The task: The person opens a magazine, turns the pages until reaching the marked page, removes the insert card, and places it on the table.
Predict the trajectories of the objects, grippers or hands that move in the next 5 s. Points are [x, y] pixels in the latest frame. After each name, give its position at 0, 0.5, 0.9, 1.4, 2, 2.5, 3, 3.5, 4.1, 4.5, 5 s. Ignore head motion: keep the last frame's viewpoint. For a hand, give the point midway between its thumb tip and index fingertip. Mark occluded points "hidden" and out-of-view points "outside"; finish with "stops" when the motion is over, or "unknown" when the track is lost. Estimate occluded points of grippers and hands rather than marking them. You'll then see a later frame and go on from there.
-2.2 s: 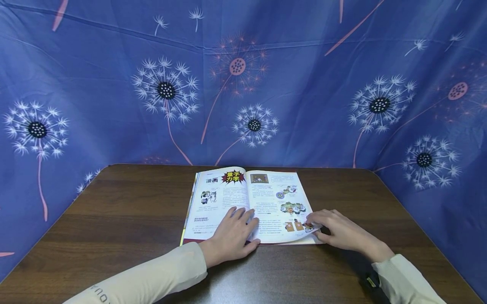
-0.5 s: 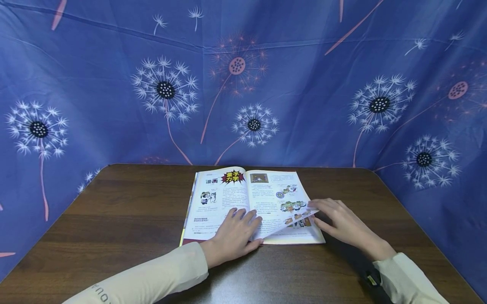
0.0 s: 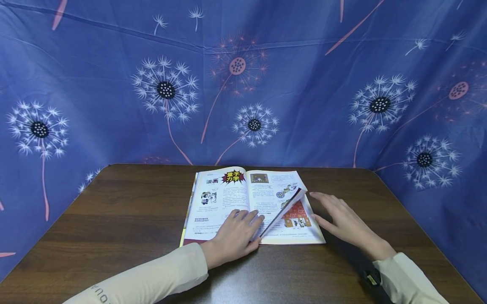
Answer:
right hand: [319, 208] [315, 211] [312, 213] [308, 211] [305, 205] [303, 200] [300, 195] [297, 190] [295, 188] stops

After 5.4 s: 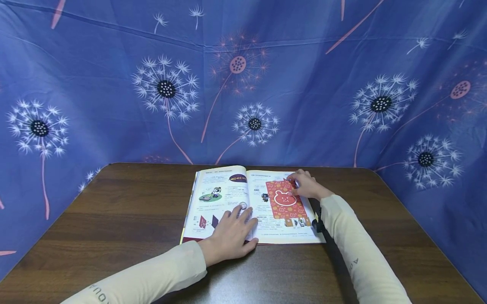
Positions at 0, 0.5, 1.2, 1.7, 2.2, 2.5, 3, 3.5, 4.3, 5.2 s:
red card with bunny drawing: [285, 198] [286, 199] [286, 198] [287, 197] [292, 195] [297, 194] [314, 194] [330, 199] [333, 204] [331, 206]
right hand: [293, 187] [294, 187] [295, 185] [298, 181] [302, 180] [307, 179] [327, 180] [342, 183] [343, 188] [340, 190]

